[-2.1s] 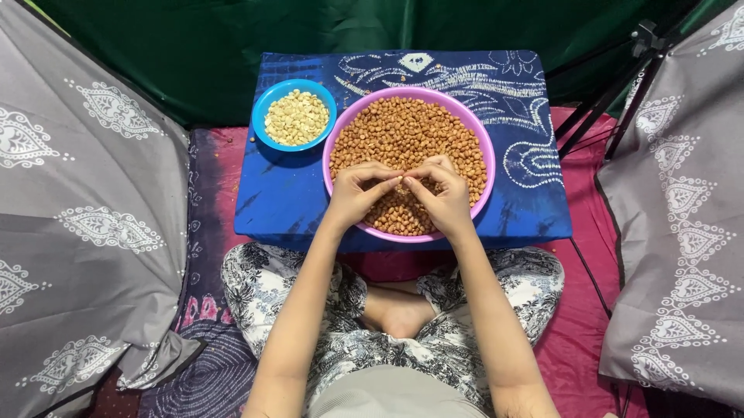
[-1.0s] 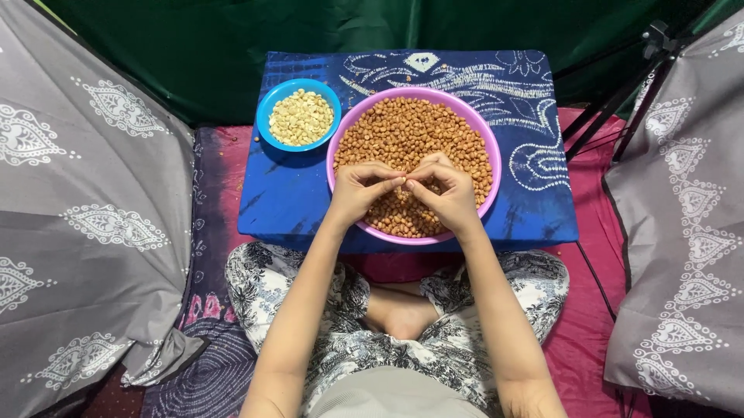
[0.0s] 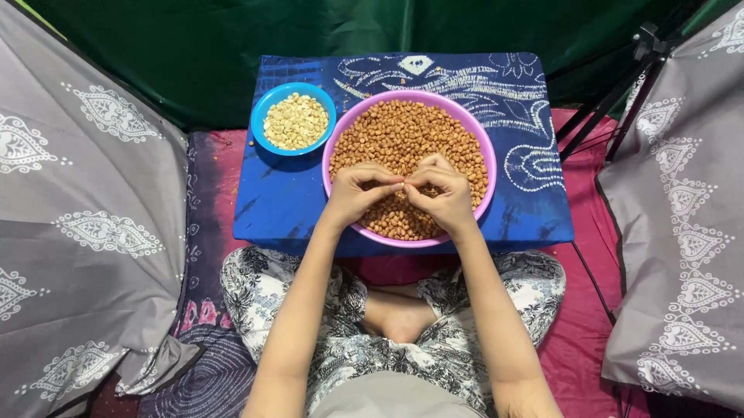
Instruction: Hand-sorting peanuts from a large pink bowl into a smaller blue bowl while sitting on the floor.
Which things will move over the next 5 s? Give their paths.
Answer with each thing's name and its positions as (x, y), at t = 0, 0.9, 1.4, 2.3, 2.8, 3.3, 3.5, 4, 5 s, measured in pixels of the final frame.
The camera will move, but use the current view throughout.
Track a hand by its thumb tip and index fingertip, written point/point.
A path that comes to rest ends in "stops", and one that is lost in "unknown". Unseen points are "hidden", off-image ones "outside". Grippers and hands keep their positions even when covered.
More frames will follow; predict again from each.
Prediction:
single peanut: (405, 182) (401, 180) (402, 181) (400, 178) (401, 179) (396, 172) (394, 170) (396, 170) (398, 178)
left hand: (400, 190)/(399, 183) (397, 187)/(398, 180) (397, 188)/(399, 182) (396, 183)/(396, 176) (397, 185)/(397, 177) (394, 179)/(395, 170) (390, 175)/(391, 166) (391, 174)/(391, 166) (395, 183)/(394, 175)
right hand: (404, 186)/(406, 185) (403, 185)/(404, 183) (403, 186)/(403, 186) (402, 184)/(403, 179) (403, 181)/(404, 178) (396, 172)/(399, 171) (395, 170)/(395, 167) (399, 167)/(396, 170) (398, 178)/(400, 180)

